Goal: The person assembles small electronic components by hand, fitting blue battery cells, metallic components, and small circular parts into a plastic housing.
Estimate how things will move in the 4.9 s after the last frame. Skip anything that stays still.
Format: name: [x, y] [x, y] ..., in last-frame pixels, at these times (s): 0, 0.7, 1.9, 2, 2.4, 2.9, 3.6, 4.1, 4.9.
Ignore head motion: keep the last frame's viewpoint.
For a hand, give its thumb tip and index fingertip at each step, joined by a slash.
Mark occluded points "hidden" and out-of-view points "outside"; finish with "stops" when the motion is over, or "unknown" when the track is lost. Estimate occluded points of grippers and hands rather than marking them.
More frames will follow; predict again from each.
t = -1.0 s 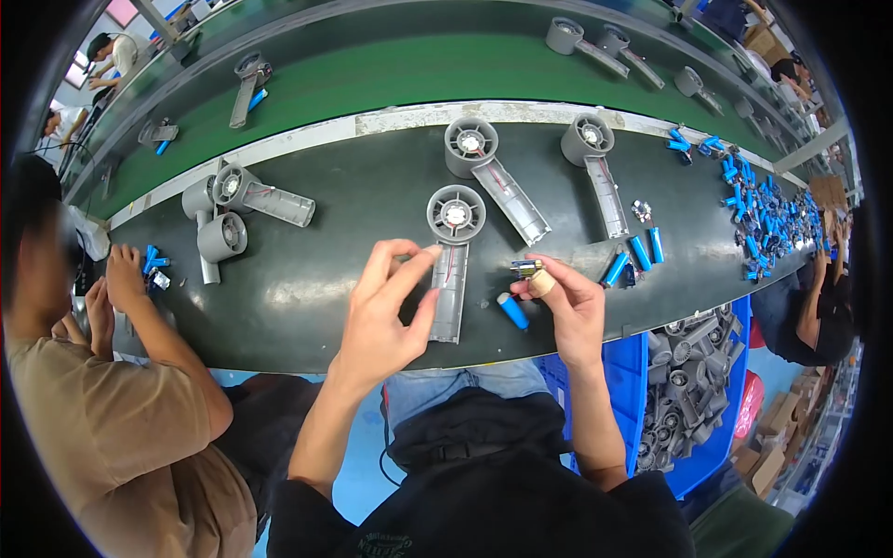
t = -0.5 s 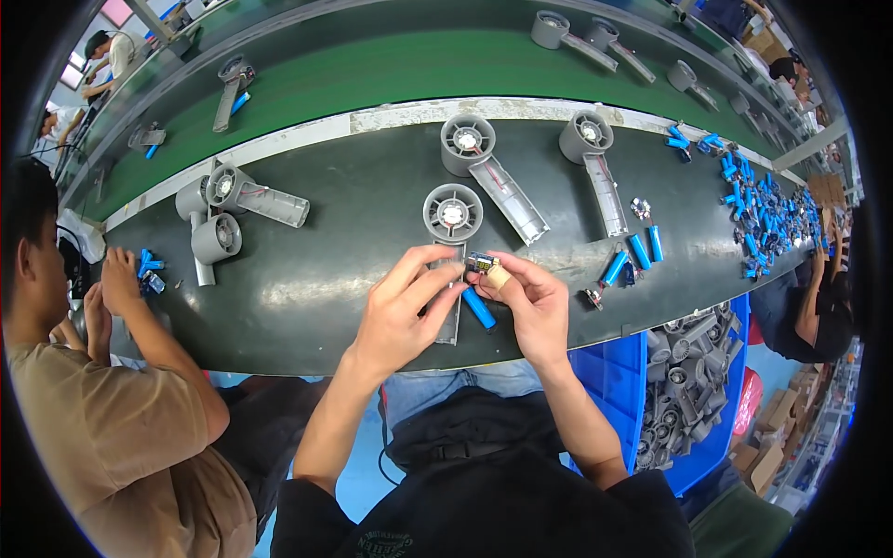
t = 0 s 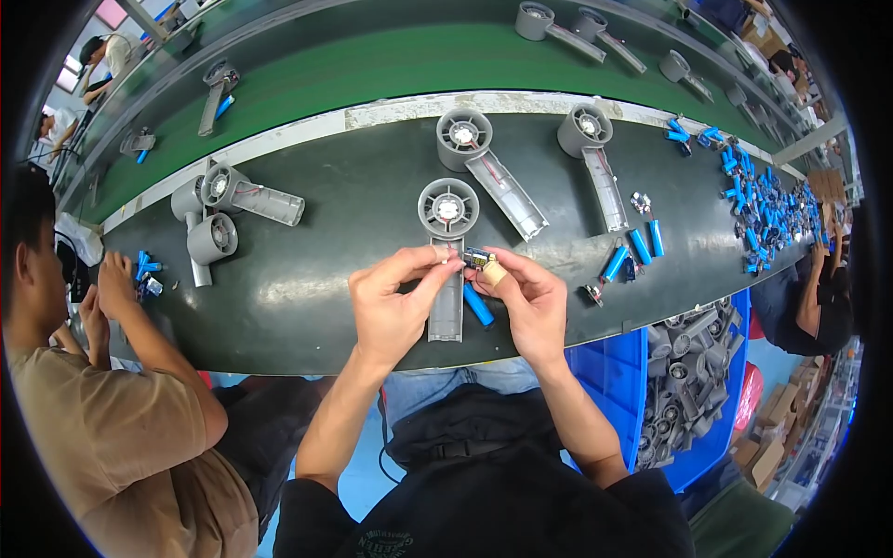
left hand: [448, 263]/[444, 252] [455, 262]/[458, 248] [457, 272]/[465, 255] [455, 271]/[462, 253] [458, 266]/[459, 252] [456, 256]/[460, 242] [458, 263]/[465, 242] [459, 264]/[463, 245] [459, 273]/[470, 253]
right hand: [492, 268]/[481, 246] [483, 268]/[482, 239] [487, 274]/[484, 256] [488, 288]/[484, 255] [489, 278]/[484, 253] [487, 272]/[483, 245] [484, 261]/[487, 234] [490, 265]/[495, 237] [481, 270]/[484, 252]

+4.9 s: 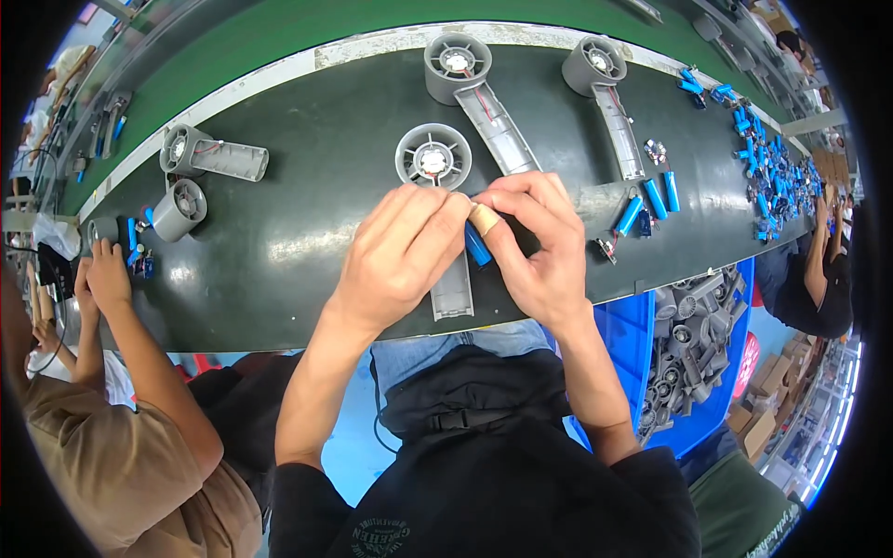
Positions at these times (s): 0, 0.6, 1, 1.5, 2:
blue battery wired to small circuit board: [476, 244] [486, 255] [487, 251] [483, 259] [488, 258]
left hand: [450, 224]/[463, 201] [449, 218]/[454, 202] [447, 215]/[456, 203] [465, 220]/[467, 204] [464, 212]/[470, 201]
right hand: [477, 220]/[479, 199] [518, 250]/[518, 203] [508, 220]/[512, 198] [481, 225]/[487, 192] [487, 218]/[488, 187]

